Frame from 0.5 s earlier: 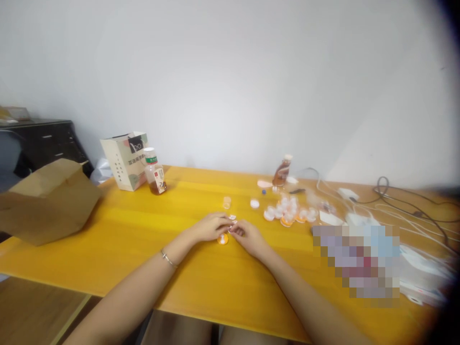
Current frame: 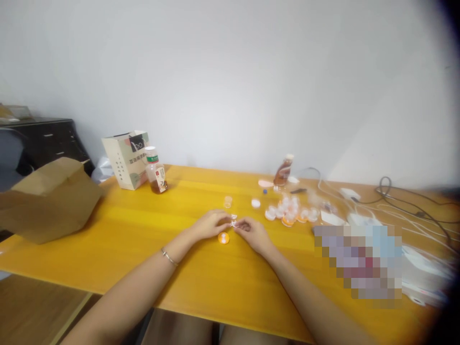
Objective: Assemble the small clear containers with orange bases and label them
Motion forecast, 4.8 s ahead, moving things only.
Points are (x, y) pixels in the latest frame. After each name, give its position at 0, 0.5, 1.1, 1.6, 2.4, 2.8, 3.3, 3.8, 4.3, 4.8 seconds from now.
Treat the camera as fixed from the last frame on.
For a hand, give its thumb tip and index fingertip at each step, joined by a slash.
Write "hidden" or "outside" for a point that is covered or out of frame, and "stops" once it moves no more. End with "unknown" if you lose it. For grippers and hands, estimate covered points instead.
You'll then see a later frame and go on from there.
small white printed label: (234, 223) (235, 221) (233, 218) (236, 219) (236, 224) (240, 217) (243, 217) (243, 225) (234, 222) (233, 225)
left hand: (231, 226)/(235, 221) (232, 226)/(234, 226) (230, 219)/(231, 218) (234, 219)/(235, 219) (236, 226)/(237, 225) (232, 218)/(235, 217) (229, 223)/(236, 221) (225, 218)/(230, 212) (233, 221)/(232, 218) (233, 221)/(234, 220)
right hand: (234, 228)/(236, 226) (240, 217)/(241, 215) (240, 218)/(239, 214) (239, 219)/(239, 215) (237, 224)/(238, 222) (241, 217)/(244, 216) (243, 216)/(244, 215) (239, 225)/(243, 219) (235, 225)/(234, 220) (233, 226)/(229, 219)

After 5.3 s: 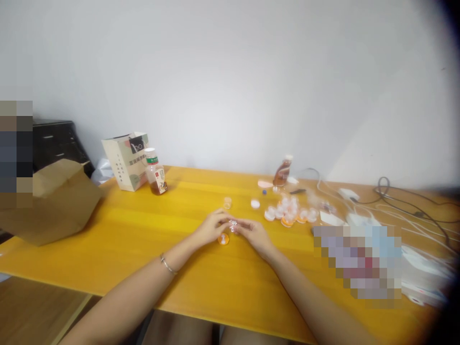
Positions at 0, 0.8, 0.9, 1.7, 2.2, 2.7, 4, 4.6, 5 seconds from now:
small white printed label: (234, 226) (231, 232) (231, 231) (231, 226) (231, 228) (231, 227) (224, 231) (223, 222) (225, 219)
left hand: (231, 223)/(237, 222) (229, 232)/(234, 230) (230, 232)/(233, 229) (230, 226)/(232, 225) (231, 226)/(232, 226) (233, 227)/(233, 225) (227, 231)/(225, 231) (224, 219)/(224, 218) (225, 216)/(224, 216)
right hand: (233, 227)/(229, 221) (230, 235)/(226, 228) (230, 234)/(227, 228) (232, 229)/(229, 223) (231, 230)/(230, 224) (231, 230)/(232, 222) (223, 243)/(225, 238) (225, 237)/(226, 226) (231, 227)/(230, 225)

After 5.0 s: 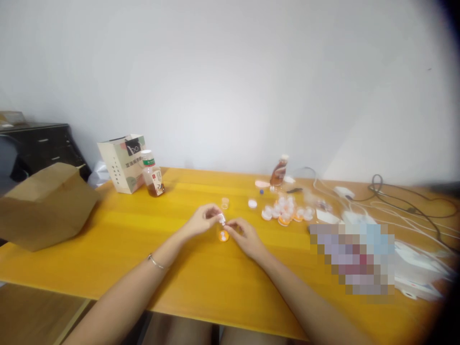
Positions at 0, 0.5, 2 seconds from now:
round translucent white lid: (252, 203) (252, 203) (220, 218)
left hand: (223, 217)/(222, 216) (209, 218)/(212, 219) (219, 218)/(225, 211)
right hand: (229, 227)/(227, 226) (243, 215)/(247, 203) (226, 241)/(223, 233)

